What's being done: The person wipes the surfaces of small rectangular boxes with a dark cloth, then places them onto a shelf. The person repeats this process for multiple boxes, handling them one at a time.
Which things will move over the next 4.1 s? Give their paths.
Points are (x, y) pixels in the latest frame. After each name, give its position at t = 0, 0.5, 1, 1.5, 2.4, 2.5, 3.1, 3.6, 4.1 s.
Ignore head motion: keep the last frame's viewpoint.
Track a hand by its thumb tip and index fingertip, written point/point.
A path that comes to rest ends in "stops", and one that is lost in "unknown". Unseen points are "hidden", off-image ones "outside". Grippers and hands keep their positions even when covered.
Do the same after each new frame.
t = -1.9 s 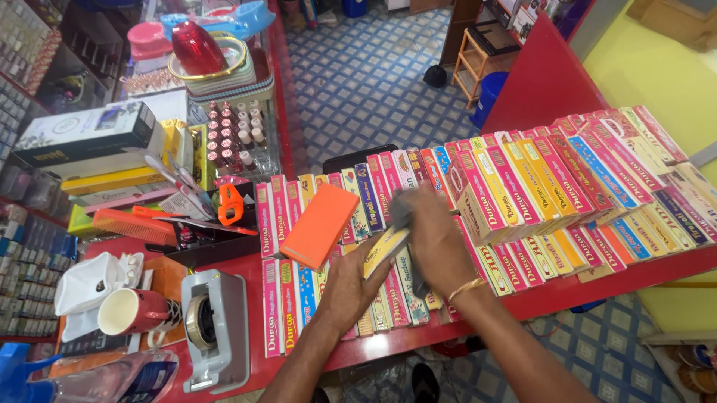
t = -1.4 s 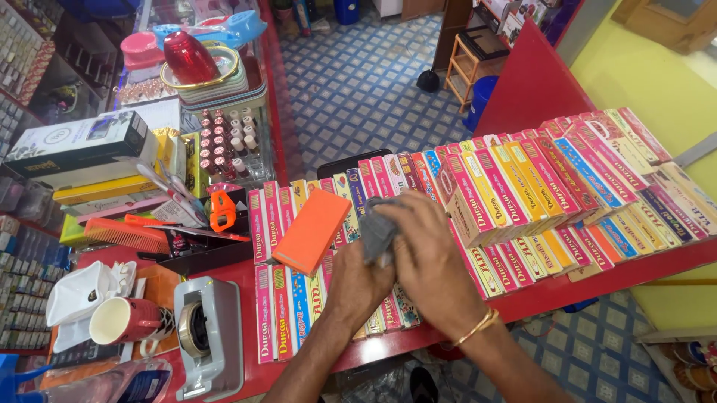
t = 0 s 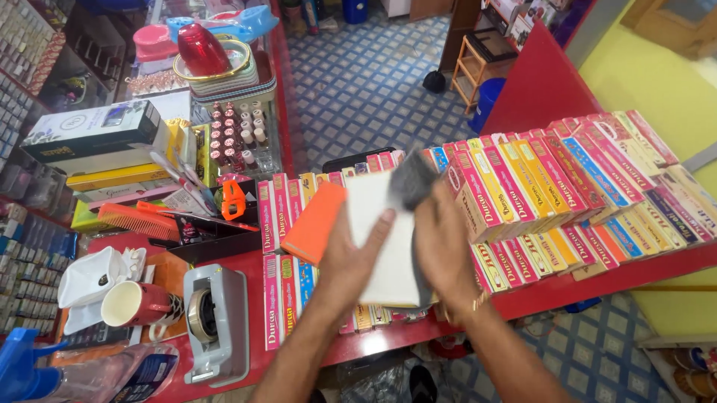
dark grey cloth: (410, 185) (357, 245) (387, 203) (412, 211) (351, 249) (350, 249) (470, 234) (454, 241) (454, 282)
yellow Durga box: (379, 237) (365, 198) (364, 242) (354, 230) (331, 219) (326, 221) (312, 205) stops
red and cream Durga box: (466, 205) (466, 205) (466, 205) (466, 205) (466, 205) (466, 205) (466, 205) (506, 170) (457, 203)
left hand: (379, 210)/(370, 189) (349, 204)/(380, 201) (352, 226)/(378, 215) (327, 215)/(351, 203) (330, 218)/(315, 207) (324, 217)/(304, 199) (448, 213)/(430, 195) (416, 225)/(379, 193) (389, 266)/(371, 215)
right hand: (417, 194)/(408, 176) (382, 251)/(376, 199) (397, 218)/(388, 192) (412, 221)/(400, 205) (360, 248)/(354, 222) (360, 245)/(354, 219) (483, 235)/(488, 206) (471, 253)/(488, 207) (467, 246)/(451, 229)

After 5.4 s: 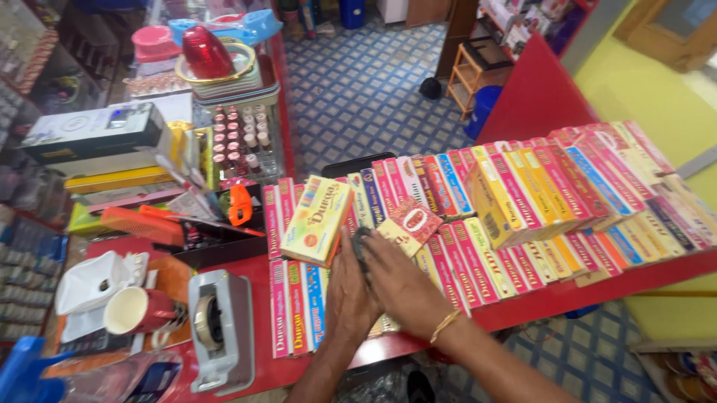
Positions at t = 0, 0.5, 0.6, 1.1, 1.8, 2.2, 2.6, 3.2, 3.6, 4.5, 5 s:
dark grey cloth: (362, 244) (384, 260) (403, 243) (406, 231) (361, 222) (350, 237) (356, 236) (355, 247) (368, 239) (398, 215) (395, 206)
red and cream Durga box: (404, 228) (399, 240) (393, 249) (423, 234) (433, 225) (433, 226) (437, 246) (432, 261) (416, 285) (511, 318) (433, 243)
left hand: (389, 275)/(337, 223) (391, 278)/(361, 233) (389, 286)/(361, 235) (382, 256)/(350, 216) (366, 270)/(349, 248) (362, 271)/(348, 261) (365, 270)/(350, 261) (363, 278)/(352, 261) (368, 278)/(352, 259) (393, 264)/(375, 245) (370, 232)/(360, 227)
right hand: (374, 276)/(364, 248) (397, 253)/(389, 230) (411, 237)/(407, 213) (418, 239)/(416, 210) (376, 253)/(366, 218) (367, 266)/(359, 227) (374, 264)/(364, 227) (381, 265)/(369, 230) (388, 259)/(376, 229) (413, 251)/(407, 213) (413, 244)/(415, 195)

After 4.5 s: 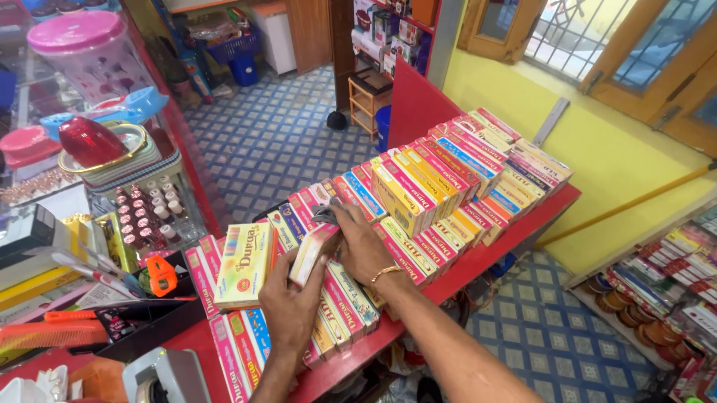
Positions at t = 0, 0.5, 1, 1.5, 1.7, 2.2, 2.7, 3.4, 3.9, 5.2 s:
dark grey cloth: (325, 214) (305, 205) (262, 225) (298, 205) (263, 239) (339, 182) (302, 218) (311, 203) (315, 202) (297, 263)
red and cream Durga box: (315, 251) (286, 226) (278, 246) (298, 235) (305, 233) (322, 228) (301, 254) (300, 251) (306, 241) (328, 237)
left hand: (323, 258)/(304, 246) (299, 236)/(291, 235) (296, 244)/(285, 230) (313, 245)/(299, 229) (299, 242)/(295, 226) (321, 253)/(300, 236) (312, 268)/(295, 251) (313, 264)/(295, 250) (316, 258)/(298, 244) (333, 282)/(271, 246)
right hand: (347, 243)/(333, 210) (333, 235)/(319, 190) (303, 243)/(277, 209) (324, 229)/(301, 193) (304, 243)/(279, 211) (361, 219)/(352, 169) (308, 248)/(291, 219) (324, 242)/(301, 215) (326, 237)/(303, 206) (323, 290)/(302, 260)

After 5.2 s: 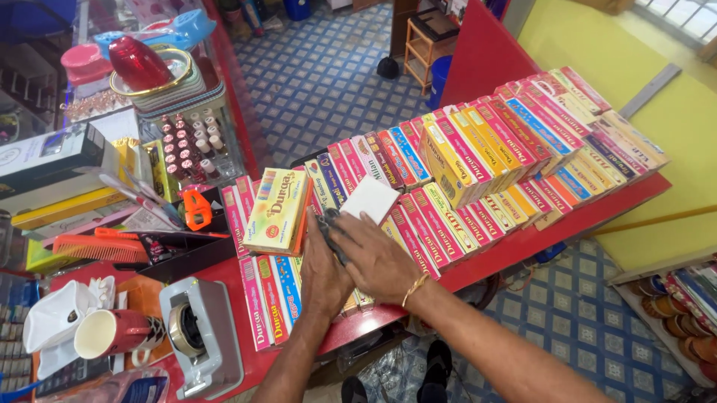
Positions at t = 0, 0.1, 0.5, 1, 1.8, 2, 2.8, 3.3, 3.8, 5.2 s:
dark grey cloth: (330, 229) (343, 202) (340, 201) (379, 189) (385, 184) (362, 195) (349, 203) (336, 242) (349, 195) (385, 174)
red and cream Durga box: (365, 207) (358, 221) (356, 219) (357, 221) (359, 221) (352, 224) (354, 226) (384, 193) (365, 224) hidden
left hand: (364, 254)/(306, 208) (368, 257)/(307, 207) (366, 256)/(306, 206) (367, 255)/(314, 211) (366, 237)/(351, 213) (362, 238)/(353, 219) (366, 244)/(346, 224) (366, 238)/(353, 212) (352, 222)/(342, 191) (362, 211)/(350, 193)
right hand: (354, 260)/(336, 227) (361, 238)/(350, 208) (359, 230)/(348, 198) (387, 211)/(386, 183) (411, 207)/(390, 170) (387, 218)/(367, 183) (376, 224)/(352, 193) (379, 236)/(346, 194) (383, 218)/(373, 172) (357, 216)/(339, 181)

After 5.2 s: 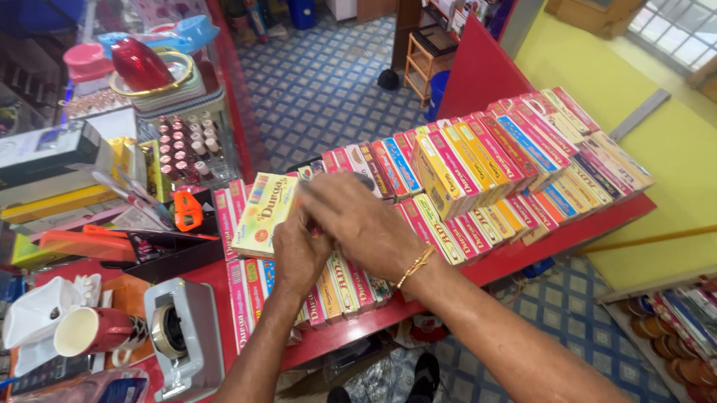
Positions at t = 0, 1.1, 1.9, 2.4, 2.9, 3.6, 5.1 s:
dark grey cloth: (361, 182) (353, 185) (326, 204) (371, 203) (366, 244) (320, 207) (356, 279)
red and cream Durga box: hidden (333, 215) (334, 215) (343, 227) (335, 222) (334, 225) (323, 221)
left hand: (339, 219)/(328, 201) (332, 237)/(317, 218) (331, 243)/(321, 234) (349, 273)/(325, 231) (342, 260)/(278, 211) (342, 262)/(273, 212) (319, 215)/(340, 205)
right hand: (333, 224)/(313, 189) (378, 198)/(354, 155) (355, 222)/(316, 200) (375, 202)/(356, 166) (361, 213)/(348, 187) (333, 226)/(317, 204) (330, 193)/(326, 168)

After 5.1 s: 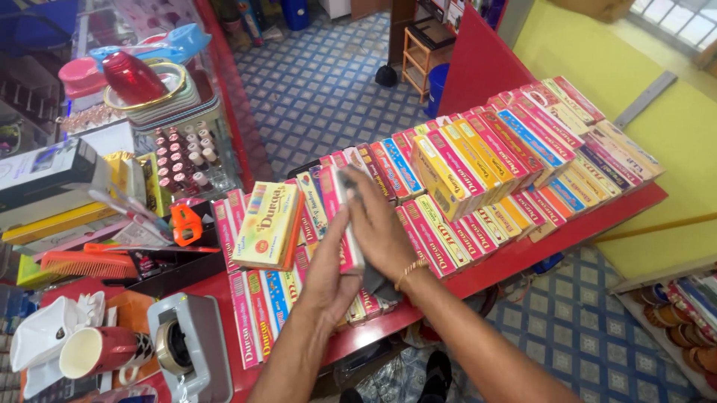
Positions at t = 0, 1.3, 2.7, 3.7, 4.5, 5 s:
dark grey cloth: (375, 280) (464, 211) (464, 211) hidden hidden hidden
yellow Durga box: (266, 224) (336, 220) hidden hidden hidden hidden
red and cream Durga box: (343, 222) (312, 206) (405, 196) outside hidden hidden
plain orange box: (292, 232) (339, 243) hidden outside hidden hidden
left hand: (339, 216)/(359, 205) (310, 208)/(280, 197) (404, 201)/(376, 153) outside unknown
right hand: (350, 194)/(345, 169) (332, 215)/(347, 213) (409, 219)/(425, 165) outside unknown

